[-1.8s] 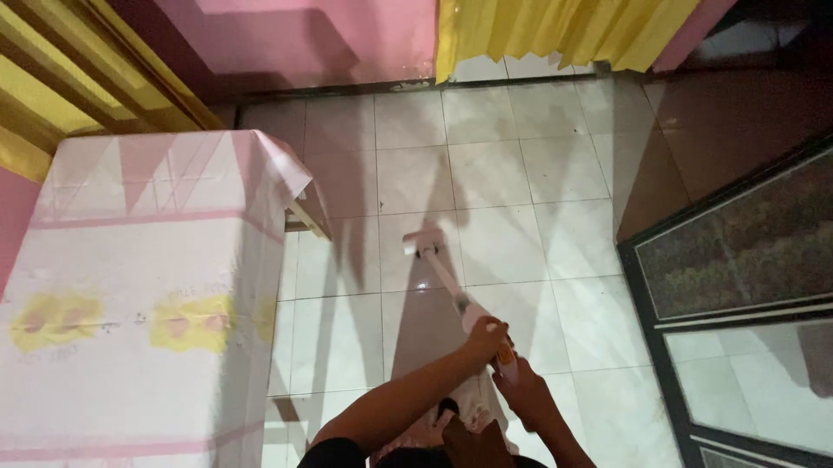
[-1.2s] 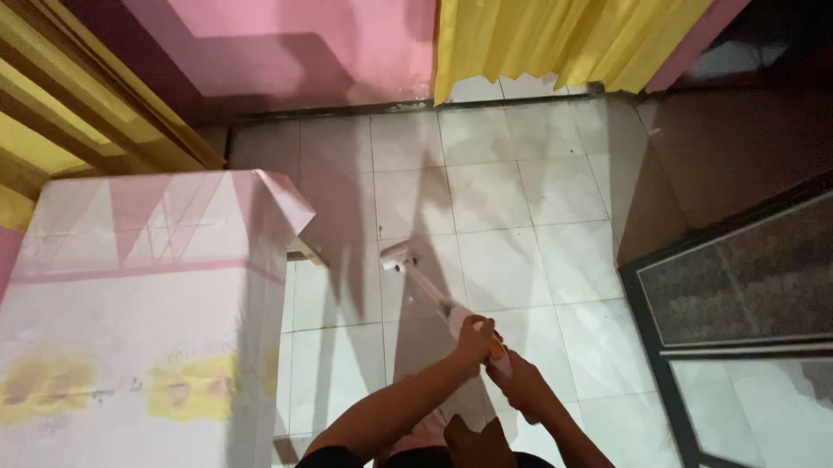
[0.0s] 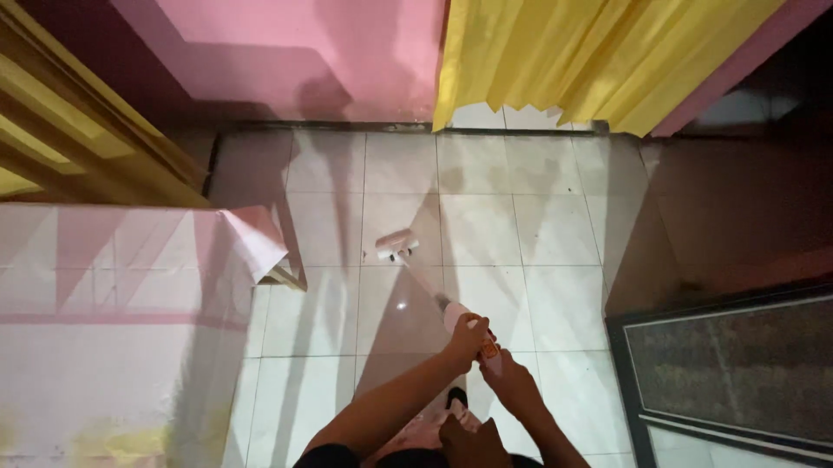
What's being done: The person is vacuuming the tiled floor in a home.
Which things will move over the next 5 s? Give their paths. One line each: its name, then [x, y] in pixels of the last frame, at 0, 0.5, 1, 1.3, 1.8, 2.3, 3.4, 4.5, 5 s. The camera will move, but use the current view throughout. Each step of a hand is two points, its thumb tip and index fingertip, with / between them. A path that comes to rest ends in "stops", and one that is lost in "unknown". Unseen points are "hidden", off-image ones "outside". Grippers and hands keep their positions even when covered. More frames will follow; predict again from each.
white stick vacuum cleaner: [442, 302] [468, 275] [431, 201] [432, 190] [478, 207] [517, 216] [572, 241] [609, 263] [613, 291]
left hand: [487, 319]/[483, 317] [514, 288]/[507, 289] [462, 209]/[457, 213] [465, 200]/[460, 205] [522, 221]/[516, 225] [564, 234]/[556, 237] [629, 271]/[615, 270] [653, 302]/[641, 301] [679, 324]/[660, 325]
right hand: [481, 363]/[497, 360] [516, 327]/[525, 328] [465, 243]/[476, 233] [466, 234]/[477, 228] [516, 260]/[530, 254] [561, 266]/[572, 268] [621, 315]/[622, 299] [648, 325]/[649, 335] [681, 360]/[677, 364]

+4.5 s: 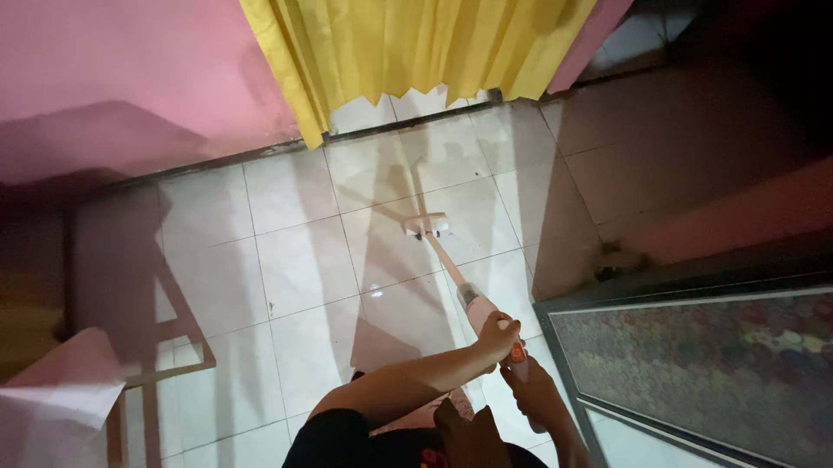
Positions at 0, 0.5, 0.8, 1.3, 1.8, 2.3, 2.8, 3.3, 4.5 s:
white stick vacuum cleaner: [467, 292] [468, 332] [423, 311] [359, 322] [447, 375] [505, 357] [539, 325] [521, 255] [491, 137]
left hand: [520, 321]/[511, 319] [535, 351]/[524, 349] [482, 320]/[474, 318] [414, 316]/[409, 316] [524, 400]/[513, 393] [578, 398]/[562, 394] [606, 363]/[589, 357] [575, 286]/[561, 280] [529, 155]/[525, 158]
right hand: [502, 365]/[511, 367] [525, 411]/[532, 404] [474, 378]/[478, 371] [405, 374]/[411, 374] [506, 464]/outside outside/[551, 443] [577, 413]/[594, 416] [551, 322]/[554, 328] [525, 173]/[526, 171]

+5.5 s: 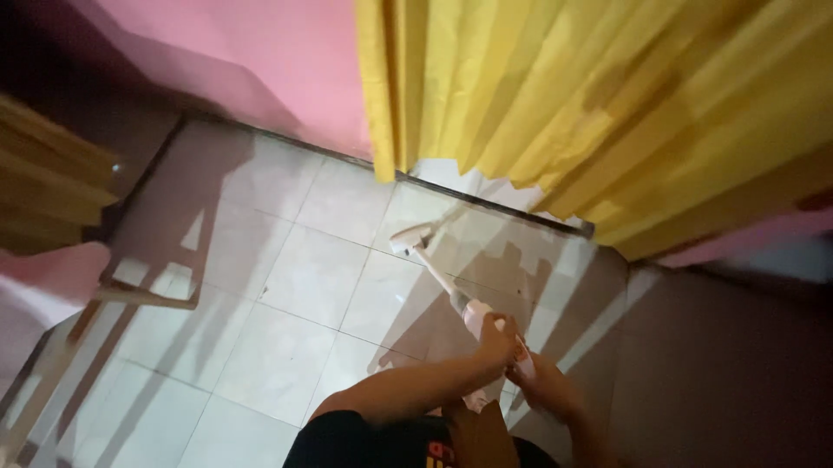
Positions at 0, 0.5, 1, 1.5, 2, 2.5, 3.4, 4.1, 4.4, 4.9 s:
white stick vacuum cleaner: [459, 299] [396, 267] [300, 237] [258, 243] [201, 274] [166, 298] [94, 330] [26, 391] outside outside
left hand: [514, 316]/[509, 315] [448, 274]/[446, 273] [349, 230]/[348, 232] [310, 224]/[310, 221] [240, 237]/[241, 241] [194, 260]/[199, 265] [118, 283]/[125, 287] [48, 326]/[59, 331] outside/[6, 375] outside
right hand: [506, 362]/[509, 369] [448, 324]/[449, 313] [349, 272]/[351, 270] [316, 257]/[322, 255] [271, 263]/[278, 258] [231, 272]/[233, 266] [147, 294]/[154, 288] [64, 331]/[66, 326] [7, 372]/[13, 367] outside

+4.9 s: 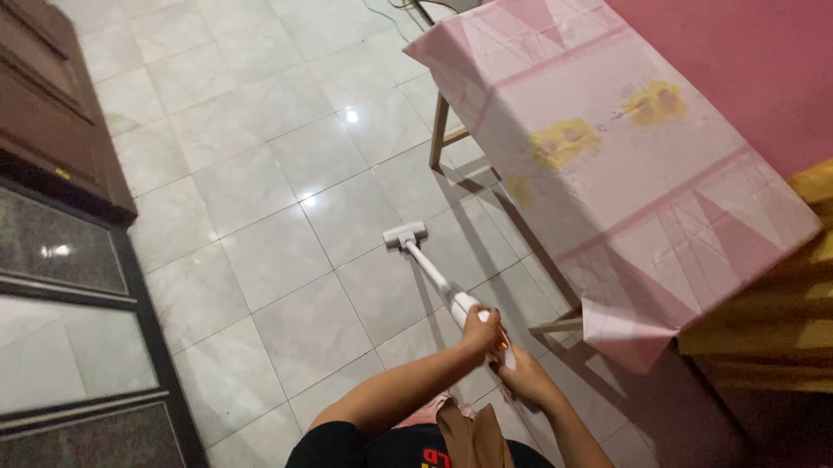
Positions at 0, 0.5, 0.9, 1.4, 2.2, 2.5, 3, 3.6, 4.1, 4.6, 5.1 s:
white stick vacuum cleaner: [450, 292] [420, 270] [396, 212] [367, 160] [384, 192] [377, 212] [349, 184] [332, 155] [310, 120] [319, 115] [306, 91]
left hand: [498, 310]/[491, 309] [471, 282]/[465, 282] [446, 219]/[440, 220] [413, 168]/[408, 171] [443, 188]/[436, 192] [435, 207]/[430, 211] [402, 186]/[397, 189] [388, 154]/[383, 158] [358, 125]/[355, 131] [370, 113]/[368, 120] [350, 95]/[348, 101]
right hand: [491, 362]/[492, 354] [464, 332]/[465, 327] [433, 255]/[444, 261] [397, 192]/[415, 194] [436, 220]/[448, 229] [429, 242]/[442, 247] [385, 215]/[399, 222] [374, 185]/[384, 188] [345, 154]/[359, 155] [359, 141]/[367, 143] [338, 118]/[349, 114]

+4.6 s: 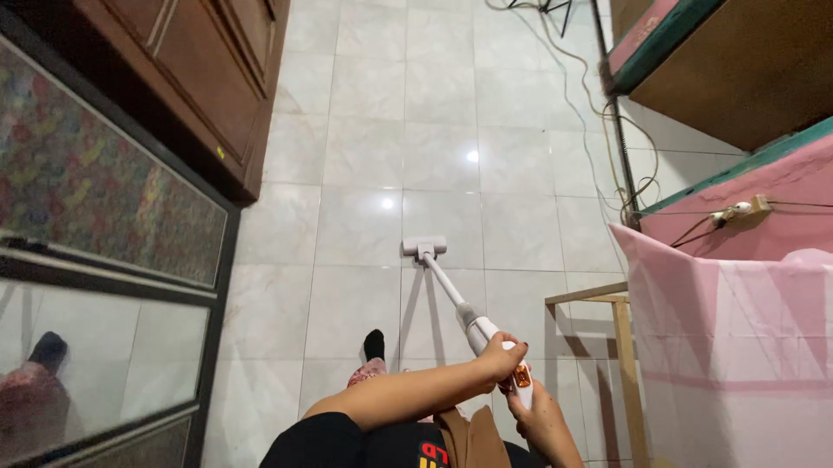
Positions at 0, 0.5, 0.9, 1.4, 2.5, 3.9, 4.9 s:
white stick vacuum cleaner: [467, 313] [461, 272] [486, 309] [491, 291] [546, 342] [583, 289] [620, 224]
left hand: [527, 344]/[517, 340] [505, 297]/[498, 295] [551, 341]/[539, 336] [540, 326]/[529, 323] [606, 390]/[592, 386] [643, 339]/[626, 336] [678, 255]/[664, 257]
right hand: [509, 391]/[514, 388] [490, 337]/[502, 329] [538, 387]/[546, 380] [521, 365]/[533, 360] [588, 434]/[593, 433] [615, 361]/[615, 367] [672, 276]/[675, 278]

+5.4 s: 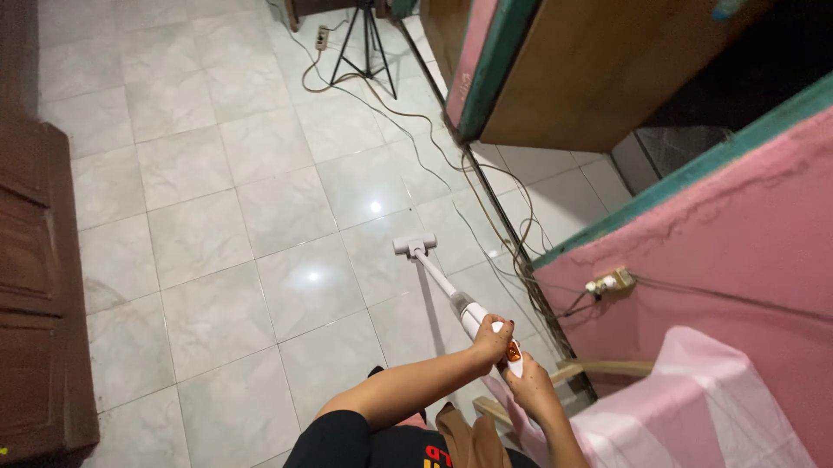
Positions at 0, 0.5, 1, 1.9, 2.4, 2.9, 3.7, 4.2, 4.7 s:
white stick vacuum cleaner: [459, 302] [452, 275] [469, 354] [404, 284] [388, 244] [366, 189] [410, 189] [384, 136] [390, 129]
left hand: [513, 320]/[505, 320] [496, 287]/[489, 287] [537, 355]/[527, 356] [459, 307]/[453, 305] [446, 261]/[440, 262] [410, 203]/[406, 206] [461, 195]/[455, 200] [430, 147]/[425, 153] [437, 144]/[431, 149]
right hand: [499, 361]/[511, 360] [487, 324]/[499, 322] [542, 415]/[543, 407] [449, 350]/[459, 346] [433, 294]/[444, 292] [398, 227]/[412, 226] [455, 223]/[467, 221] [415, 167]/[424, 163] [421, 164]/[424, 163]

